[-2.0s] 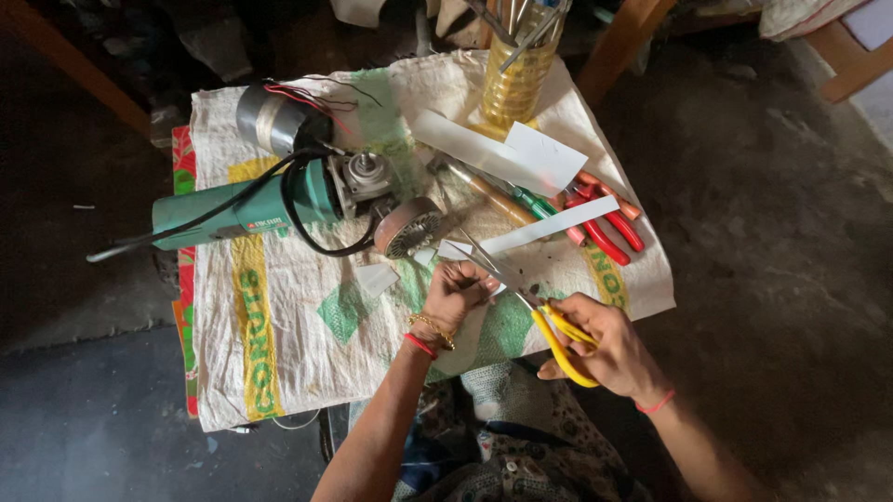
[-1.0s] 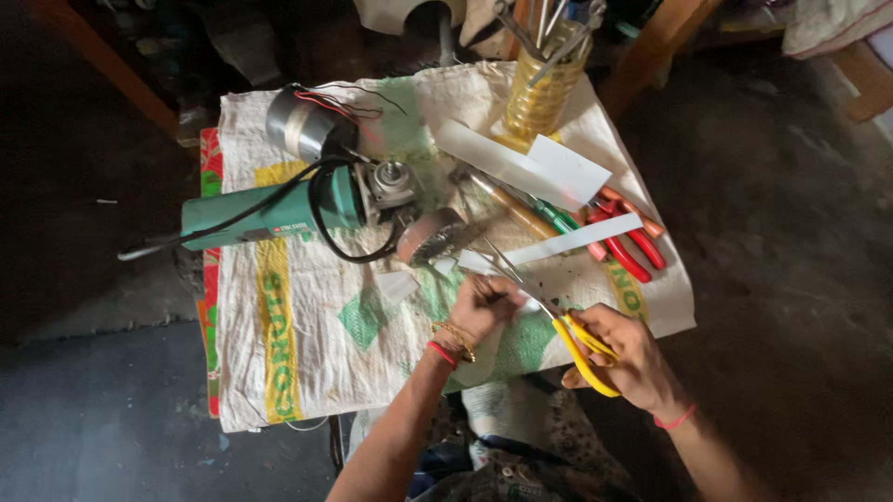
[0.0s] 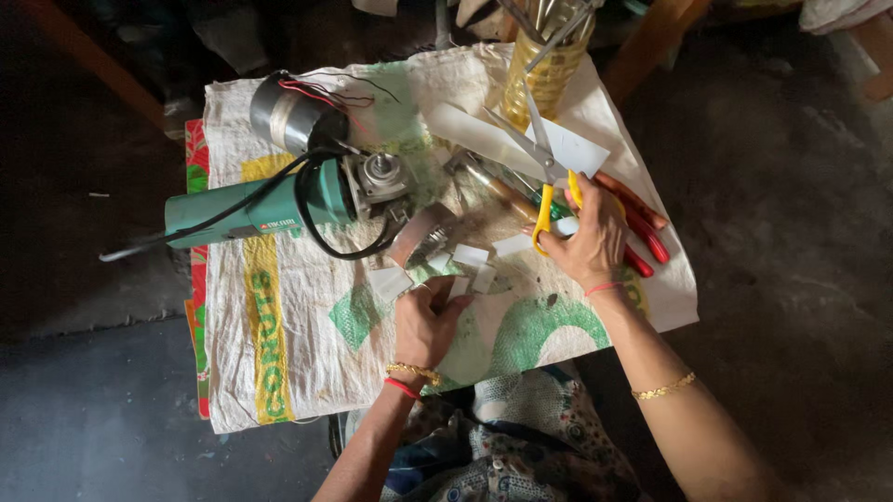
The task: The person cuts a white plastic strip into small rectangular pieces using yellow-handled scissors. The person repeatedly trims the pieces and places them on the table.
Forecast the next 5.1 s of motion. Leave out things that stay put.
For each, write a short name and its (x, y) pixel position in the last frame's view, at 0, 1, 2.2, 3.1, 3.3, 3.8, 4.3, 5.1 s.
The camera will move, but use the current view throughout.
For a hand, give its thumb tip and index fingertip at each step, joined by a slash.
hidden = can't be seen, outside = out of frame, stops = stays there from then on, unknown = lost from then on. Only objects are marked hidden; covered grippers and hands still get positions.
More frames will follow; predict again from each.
yellow-handled scissors: (553, 174) (552, 176) (497, 244) (514, 244) (514, 244) (514, 244) (514, 244) (503, 258)
small white plastic piece: (470, 255) hidden (417, 287) (465, 273) stops
left hand: (467, 298)/(454, 283) (474, 255)/(478, 258) (418, 294)/(417, 286) (456, 289)/(460, 282) (457, 293)/(457, 279) (457, 292)/(454, 279) (461, 292)/(460, 289) (465, 286)/(458, 289)
right hand: (534, 230)/(577, 175) (540, 229)/(577, 179) (490, 293)/(494, 271) (465, 278)/(476, 268) (464, 282)/(469, 267) (464, 285)/(470, 278) (474, 278)/(474, 278) (518, 305)/(521, 259)

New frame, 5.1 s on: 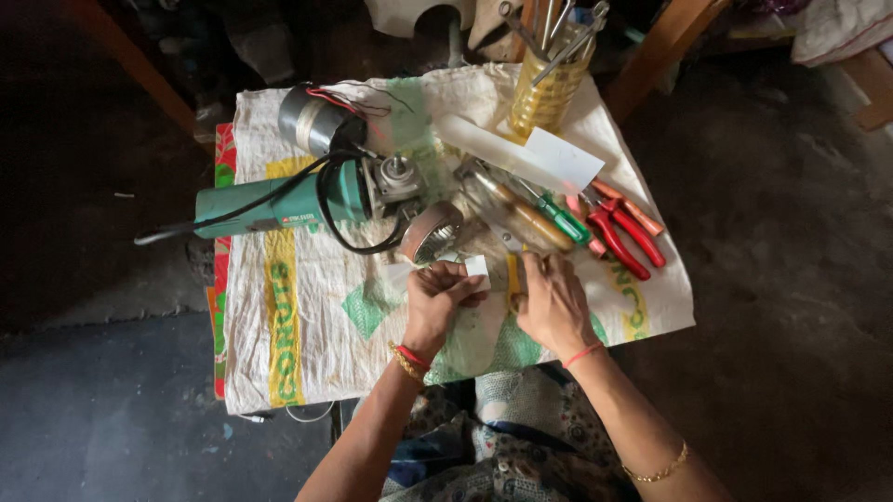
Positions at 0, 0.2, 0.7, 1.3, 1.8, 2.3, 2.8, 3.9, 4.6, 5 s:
yellow-handled scissors: (512, 251) (519, 259) (533, 307) (510, 302) (509, 304) (508, 305) (509, 302) (513, 298) (509, 299) (529, 278)
small white plastic piece: (476, 266) (484, 250) (481, 238) (476, 240) (476, 240) (479, 244) (480, 248) (487, 254) (489, 259) (498, 265)
left hand: (476, 276)/(469, 279) (481, 264)/(478, 259) (481, 249)/(477, 246) (474, 253)/(475, 247) (476, 255)/(474, 249) (480, 258)/(479, 252) (484, 261)/(481, 258) (486, 268)/(486, 263) (489, 268)/(490, 267) (497, 274)/(499, 272)
right hand: (526, 296)/(530, 252) (536, 292)/(535, 261) (538, 358)/(538, 317) (495, 360)/(521, 312) (532, 354)/(518, 318) (521, 348)/(515, 317) (525, 335)/(518, 316) (513, 345)/(522, 314) (515, 337)/(518, 313) (540, 306)/(534, 289)

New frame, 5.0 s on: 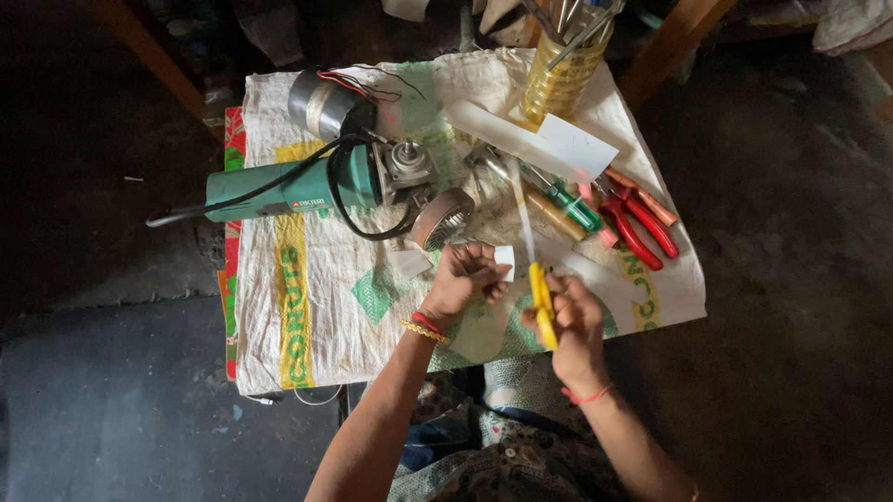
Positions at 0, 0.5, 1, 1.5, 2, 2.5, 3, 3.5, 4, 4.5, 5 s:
yellow-handled scissors: (536, 272) (547, 259) (555, 267) (555, 267) (555, 267) (554, 260) (562, 266) (562, 292) (561, 287) (558, 298) (557, 303)
small white plastic piece: hidden hidden (521, 234) (504, 247) (498, 260) (500, 257) (501, 254) (510, 260) (510, 256) (513, 258) (513, 264)
left hand: (503, 269)/(505, 267) (494, 276)/(497, 258) (494, 278)/(497, 250) (494, 269)/(494, 252) (497, 260)/(493, 267) (486, 268)/(477, 270) (494, 263)/(495, 260) (507, 260)/(512, 263) (510, 255)/(513, 264) stops
right hand: (546, 301)/(540, 285) (559, 294)/(566, 255) (532, 231)/(531, 231) (521, 242)/(519, 238) (533, 239)/(529, 231) (558, 296)/(567, 251) (563, 302)/(562, 266) (589, 347)/(568, 294) (570, 349)/(566, 289) (578, 334)/(562, 303) (600, 353)/(563, 313)

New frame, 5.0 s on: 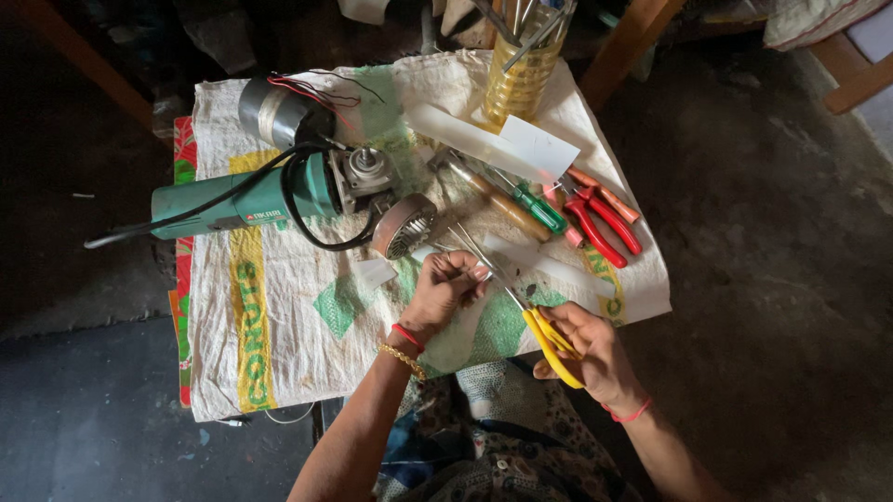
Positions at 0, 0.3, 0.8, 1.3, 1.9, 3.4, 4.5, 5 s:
yellow-handled scissors: (527, 312) (530, 312) (525, 315) (524, 311) (529, 223) stops
small white plastic piece: (484, 271) (487, 279) (490, 284) (496, 288) hidden hidden (454, 260) (461, 265)
small white plastic piece: hidden hidden hidden hidden hidden (446, 262) (478, 259) (479, 270)
left hand: (484, 270)/(486, 277) (487, 276)/(486, 287) (489, 281)/(491, 289) (495, 287)/(495, 294) (468, 290)/(472, 283) (407, 296)/(406, 295) (452, 260)/(459, 265) (456, 261)/(455, 267)
right hand: (572, 361)/(536, 319) (550, 350)/(538, 322) (544, 352)/(532, 324) (535, 345)/(530, 323) (547, 270)/(555, 195) (437, 273)/(452, 259) (492, 247)/(492, 245) (484, 256)/(485, 256)

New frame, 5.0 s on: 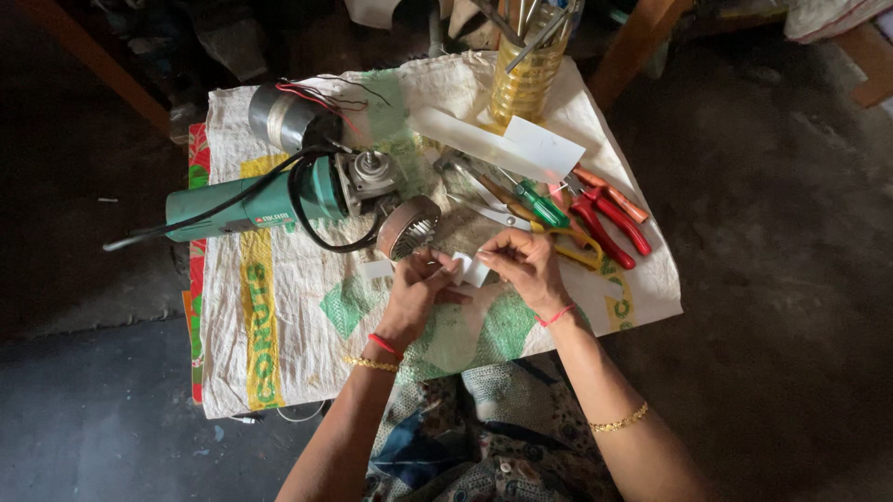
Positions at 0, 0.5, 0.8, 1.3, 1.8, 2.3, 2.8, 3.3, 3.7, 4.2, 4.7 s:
yellow-handled scissors: (537, 230) (537, 230) (537, 230) (537, 230) (537, 230) (537, 230) (537, 230) (537, 230) (537, 230) (527, 230) (524, 256)
small white plastic piece: (477, 271) (469, 265) (466, 264) (466, 257) (468, 262) (469, 260) (469, 263) (471, 262) (470, 262) (465, 259) (464, 256)
left hand: (454, 261)/(454, 267) (466, 267)/(466, 272) (462, 278)/(466, 262) (454, 267)/(454, 263) (457, 263)/(456, 268) (461, 267)/(459, 268) (455, 280)/(456, 267) (462, 269)/(462, 270) (461, 272)/(465, 270) (459, 262)/(462, 269) (457, 259)/(460, 267)
right hand: (482, 256)/(484, 257) (475, 259)/(476, 258) (476, 259)/(477, 251) (478, 256)/(474, 251) (478, 260)/(473, 255) (477, 264)/(475, 256) (477, 264)/(477, 255) (479, 265)/(477, 257) (478, 269)/(476, 258) (526, 280)/(525, 238) (540, 294)/(543, 251)

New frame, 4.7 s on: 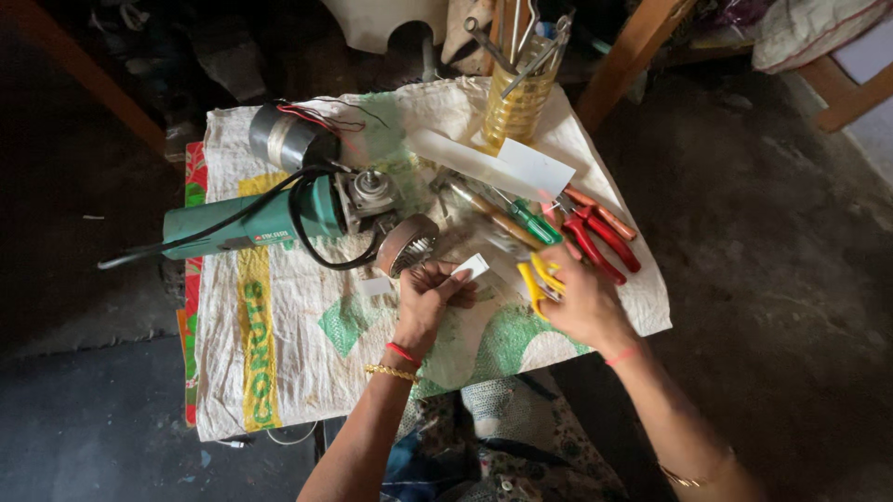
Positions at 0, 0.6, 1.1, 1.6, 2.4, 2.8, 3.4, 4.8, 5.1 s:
yellow-handled scissors: (527, 268) (519, 317) (511, 313) (513, 311) (514, 314) (513, 314) (516, 317) (532, 260) (532, 260)
small white plastic piece: (470, 268) (470, 269) (468, 268) (469, 268) (474, 275) (478, 281) (484, 287) (478, 271) (481, 253)
left hand: (464, 270)/(467, 278) (461, 272)/(467, 275) (462, 271)/(467, 271) (465, 272)/(467, 273) (469, 277)/(470, 280) (474, 283)/(474, 285) (478, 289)/(479, 290) (449, 284)/(443, 255) (469, 282)/(453, 273)
right hand: (545, 304)/(547, 262) (533, 364)/(526, 320) (523, 361)/(521, 316) (547, 360)/(521, 313) (525, 358)/(522, 322) (526, 360)/(525, 325) (537, 349)/(528, 328) (494, 274)/(490, 275) (490, 266)/(493, 264)

